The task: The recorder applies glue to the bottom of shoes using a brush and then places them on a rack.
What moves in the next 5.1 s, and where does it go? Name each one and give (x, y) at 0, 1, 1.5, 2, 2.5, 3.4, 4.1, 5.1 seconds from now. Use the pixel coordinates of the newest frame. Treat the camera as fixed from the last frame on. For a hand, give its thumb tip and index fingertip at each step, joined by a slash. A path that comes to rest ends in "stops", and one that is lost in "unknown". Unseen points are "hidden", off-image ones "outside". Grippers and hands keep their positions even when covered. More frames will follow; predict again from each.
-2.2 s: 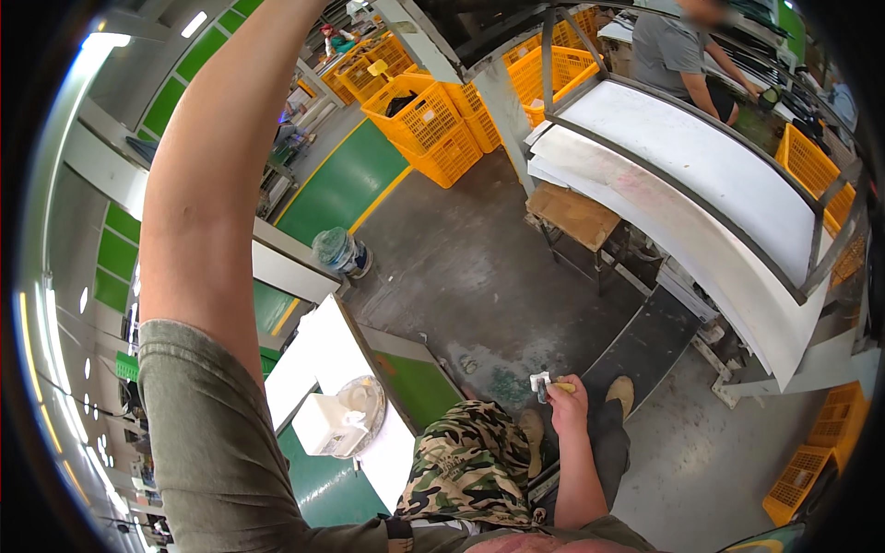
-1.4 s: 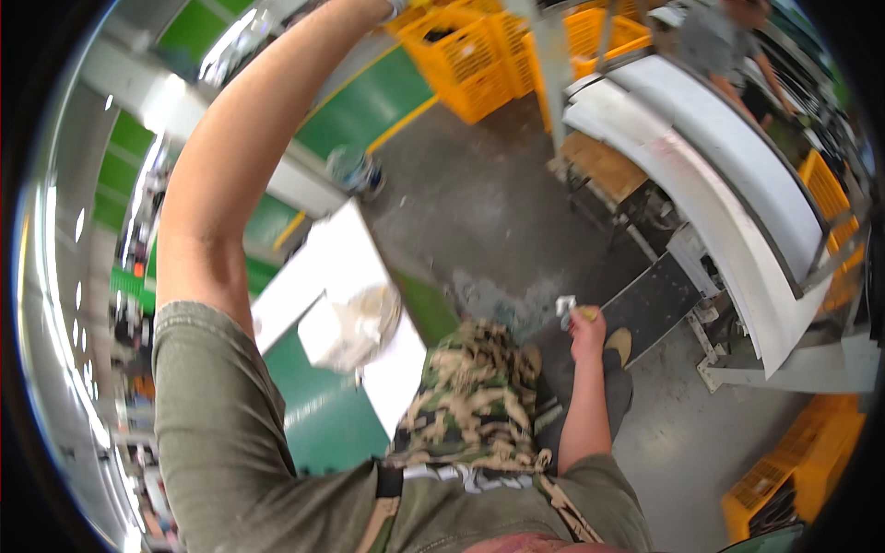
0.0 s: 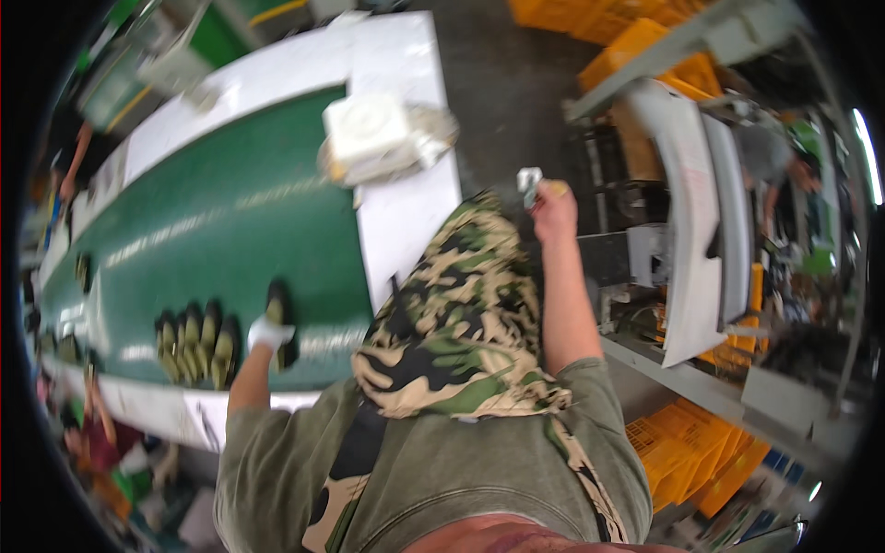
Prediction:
yellow-handled glue brush: (539, 187) (436, 131) (452, 126) (442, 147) (456, 165) (502, 127) (516, 217) (592, 241)
black shoe on green last: (279, 324) (310, 298) (304, 300) (296, 201) (366, 220) (450, 208) (462, 213) (584, 182)
left hand: (292, 332)/(274, 326) (316, 315)/(301, 306) (311, 315)/(292, 307) (329, 219)/(303, 182) (415, 225)/(425, 188) (454, 262)/(465, 182) (454, 216)/(471, 193) (595, 181)/(588, 171)
right hand: (540, 183)/(544, 182) (444, 129)/(440, 129) (457, 133)/(459, 129) (441, 148)/(448, 142) (445, 164)/(461, 159) (492, 130)/(517, 122) (510, 225)/(530, 219) (587, 246)/(596, 244)

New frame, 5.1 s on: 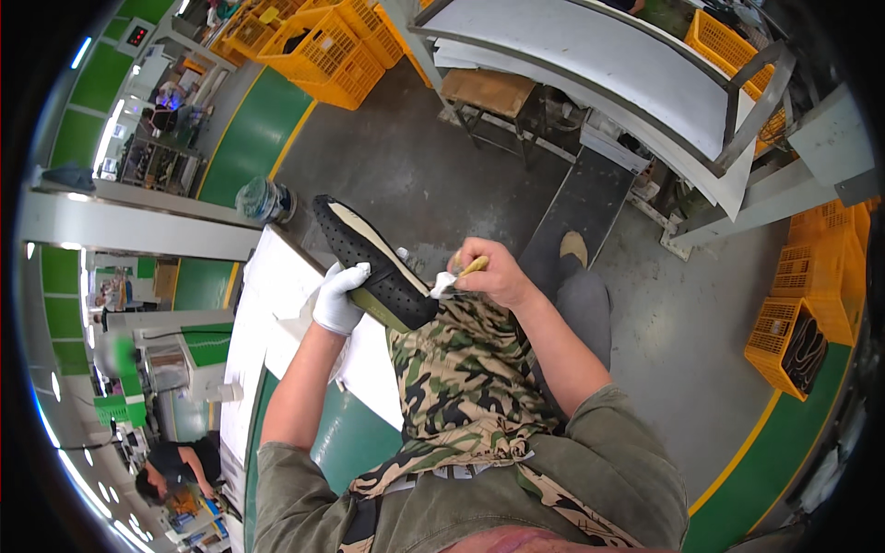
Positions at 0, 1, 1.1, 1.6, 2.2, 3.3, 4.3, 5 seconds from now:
yellow-handled glue brush: (459, 274) (515, 233) (517, 236) (523, 223) (487, 221) (340, 374) (309, 410) (288, 388)
black shoe on green last: (375, 265) (465, 19) (457, 12) stops
black shoe on green last: hidden hidden hidden hidden (358, 513) (269, 486) (283, 474) (279, 466)
left hand: (365, 267)/(382, 241) outside (444, 5)/outside (361, 337)/(350, 316) (400, 503)/(391, 511) (336, 438)/(317, 422) (351, 420)/(317, 400) (358, 436)/(338, 393)
right hand: (458, 284)/(469, 269) (512, 236)/(521, 233) (513, 238)/(523, 236) (525, 218)/(526, 217) (492, 213)/(487, 215) (337, 381)/(336, 371) (304, 415)/(305, 402) (282, 392)/(283, 379)

